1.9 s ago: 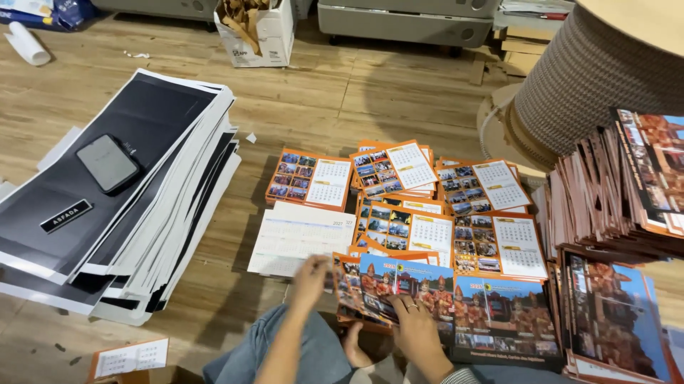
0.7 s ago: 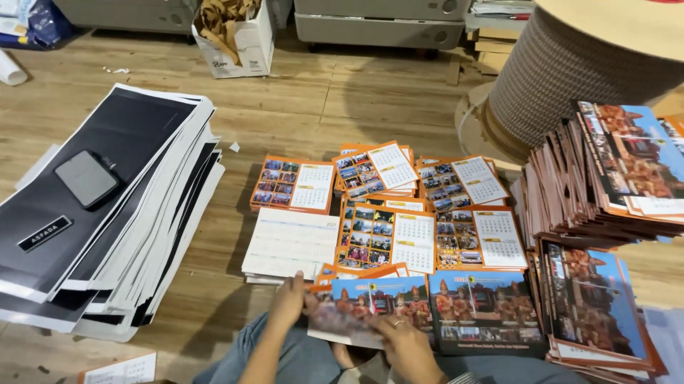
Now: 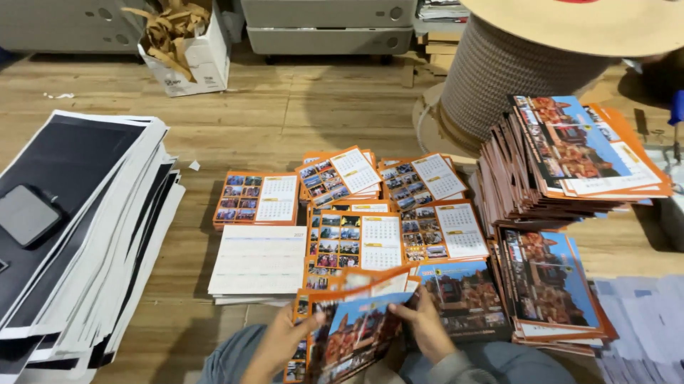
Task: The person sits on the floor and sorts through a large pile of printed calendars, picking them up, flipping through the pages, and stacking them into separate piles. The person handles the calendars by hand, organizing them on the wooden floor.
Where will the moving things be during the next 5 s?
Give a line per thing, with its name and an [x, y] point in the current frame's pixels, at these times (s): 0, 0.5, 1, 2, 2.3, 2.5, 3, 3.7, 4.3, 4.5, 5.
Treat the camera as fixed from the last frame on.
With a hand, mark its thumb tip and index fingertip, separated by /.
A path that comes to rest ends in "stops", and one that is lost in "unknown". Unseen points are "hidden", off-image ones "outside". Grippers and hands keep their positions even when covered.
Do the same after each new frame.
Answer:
calendar page set with blue cover: [355, 329] [359, 304] [365, 304] [550, 280] stops
calendar page set with blue cover: [465, 300] [465, 300] [465, 300] [465, 300] [465, 300] [465, 300] [465, 300] [465, 300] [453, 293] stops
left hand: [323, 315]/[327, 307] [318, 314]/[311, 290] [324, 310]/[325, 304] [353, 310]/[353, 296] [417, 342]/[427, 309] [405, 324]/[438, 303] [419, 313]/[452, 299] [426, 317]/[450, 300] [417, 309]/[433, 296] [420, 310]/[434, 296] [437, 303]/[437, 285]
right hand: [391, 304]/[406, 279] [404, 307]/[423, 277] [416, 305]/[413, 302] [556, 331]/[555, 307] [575, 316]/[585, 321] [554, 298]/[551, 291] [456, 337]/[449, 307] [458, 328]/[459, 326] [451, 328]/[454, 319] [447, 332]/[452, 317] [442, 316]/[446, 306]

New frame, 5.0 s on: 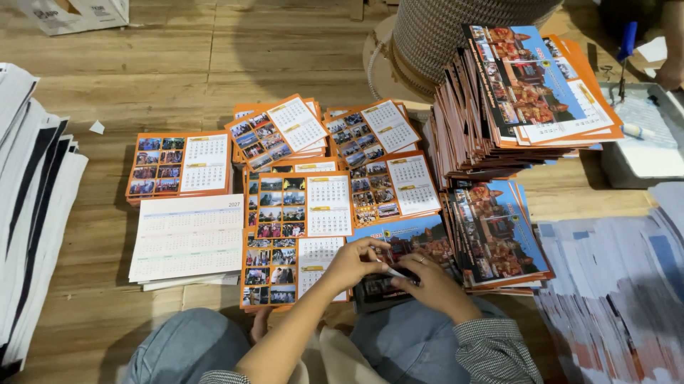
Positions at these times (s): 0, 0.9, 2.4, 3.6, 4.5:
calendar page set with blue cover: [402, 251] [407, 159] [406, 177] [397, 167] [303, 266]
left hand: [387, 268]/[387, 248] [367, 230]/[366, 210] [365, 139]/[369, 136] [358, 206]/[358, 187] [272, 308]/[267, 314]
right hand: [392, 280]/[397, 267] [430, 187]/[421, 169] [422, 196]/[415, 189] [428, 193]/[416, 181] [318, 296]/[296, 287]

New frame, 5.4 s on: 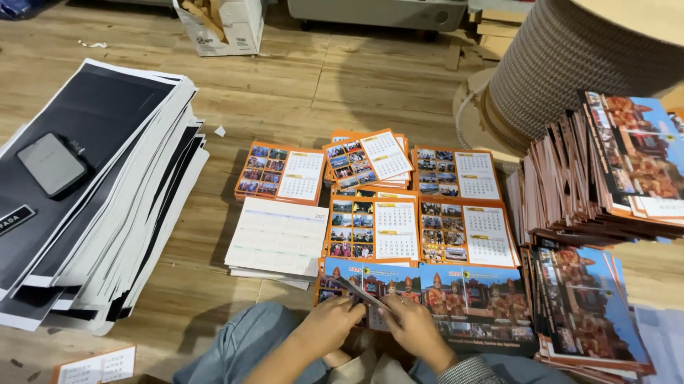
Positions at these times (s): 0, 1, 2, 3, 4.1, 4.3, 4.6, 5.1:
calendar page set with blue cover: [371, 290] [370, 290] [384, 238] [474, 192] [392, 236] [393, 235] [394, 237] [385, 235]
orange-bordered calendar page: [281, 173] [281, 173] [281, 173] [281, 173] [281, 173] [281, 173] [287, 170] [345, 275]
left hand: [342, 319]/[355, 318] [363, 319]/[368, 316] [346, 266]/[342, 271] [344, 185]/[354, 179] [313, 196]/[305, 204] [299, 195]/[304, 196] [310, 188]/[310, 191] [382, 300]/[379, 302]
right hand: [382, 312]/[380, 301] [373, 336]/[375, 310] [391, 272]/[385, 261] [483, 224]/[484, 226] [398, 269]/[389, 254] stops

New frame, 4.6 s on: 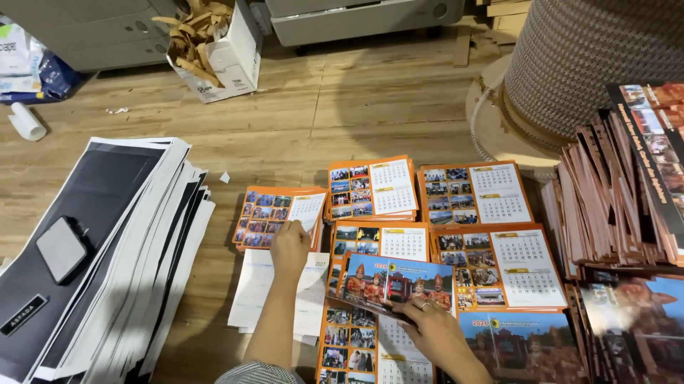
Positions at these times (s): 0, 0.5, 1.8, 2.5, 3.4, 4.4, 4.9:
calendar page set with blue cover: [398, 286] [381, 288] [370, 323] [372, 302] [377, 342] [393, 365] [602, 337]
orange-bordered calendar page: [280, 217] [342, 339] hidden hidden hidden hidden hidden
white year-overview calendar sheet: [256, 290] [256, 290] [276, 292] [323, 348] hidden hidden hidden
left hand: [302, 236]/[301, 241] [382, 371]/[379, 374] [281, 328]/[285, 315] [288, 332]/[264, 324] [322, 342]/[321, 332] [334, 376]/[334, 369] [351, 363]/[351, 339]
right hand: [405, 326]/[395, 307] [398, 331]/[388, 314] [387, 363]/[385, 346] [398, 351]/[396, 340] [429, 338]/[469, 295] outside/[442, 383] outside

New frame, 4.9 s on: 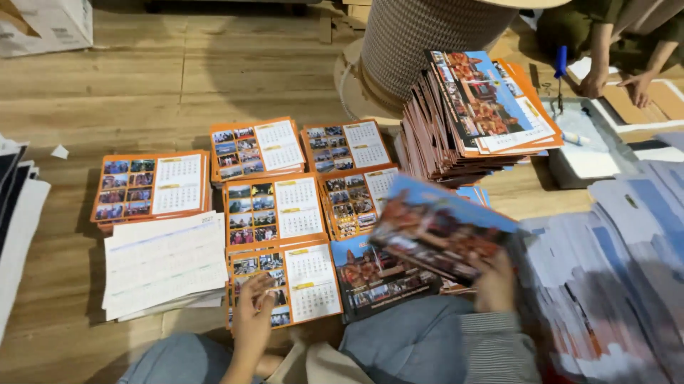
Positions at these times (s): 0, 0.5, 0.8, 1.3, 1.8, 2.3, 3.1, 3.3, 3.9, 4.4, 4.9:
calendar page set with blue cover: [440, 229] [475, 230] stops
calendar page set with blue cover: [379, 277] [379, 277] [379, 277] [382, 260] [391, 175] [381, 194] [386, 191] [391, 189] [391, 183] [399, 173] [409, 170]
left hand: [271, 293]/[266, 275] [295, 300]/[296, 281] [364, 313]/[367, 282] [369, 277]/[373, 274] [352, 242]/[351, 215] [353, 234]/[345, 231] [363, 217]/[370, 211] [374, 197]/[379, 179] [319, 178]/[321, 179] [329, 175]/[334, 176] [330, 185]/[347, 169]
right hand: [467, 257]/[477, 244] [479, 269]/[480, 272] [471, 259]/[490, 250] [387, 262]/[384, 238] [398, 214]/[393, 196] [372, 228]/[374, 215] [376, 236]/[375, 210] [374, 228]/[376, 211] [389, 202]/[396, 220] [403, 196]/[403, 210] [410, 192]/[406, 203]

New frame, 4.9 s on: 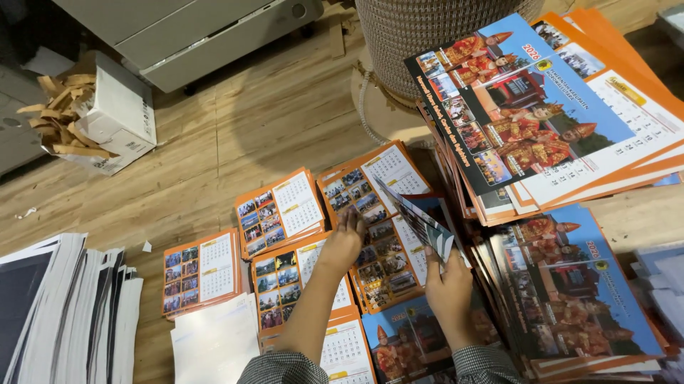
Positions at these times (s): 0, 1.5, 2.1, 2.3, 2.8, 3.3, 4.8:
calendar page set with blue cover: [420, 221] [309, 376] [276, 345] [279, 310] [292, 286] [285, 289] [373, 257]
left hand: [344, 241]/[360, 217] outside outside/[219, 365] [268, 337]/[262, 318] [275, 326]/[277, 330] [270, 323]/[272, 313] [277, 245]/[279, 233]
right hand: [429, 251]/[434, 258] outside outside/[312, 366] [299, 350]/[301, 332] [306, 307]/[304, 292] [312, 314]/[307, 296] [379, 287]/[389, 280]

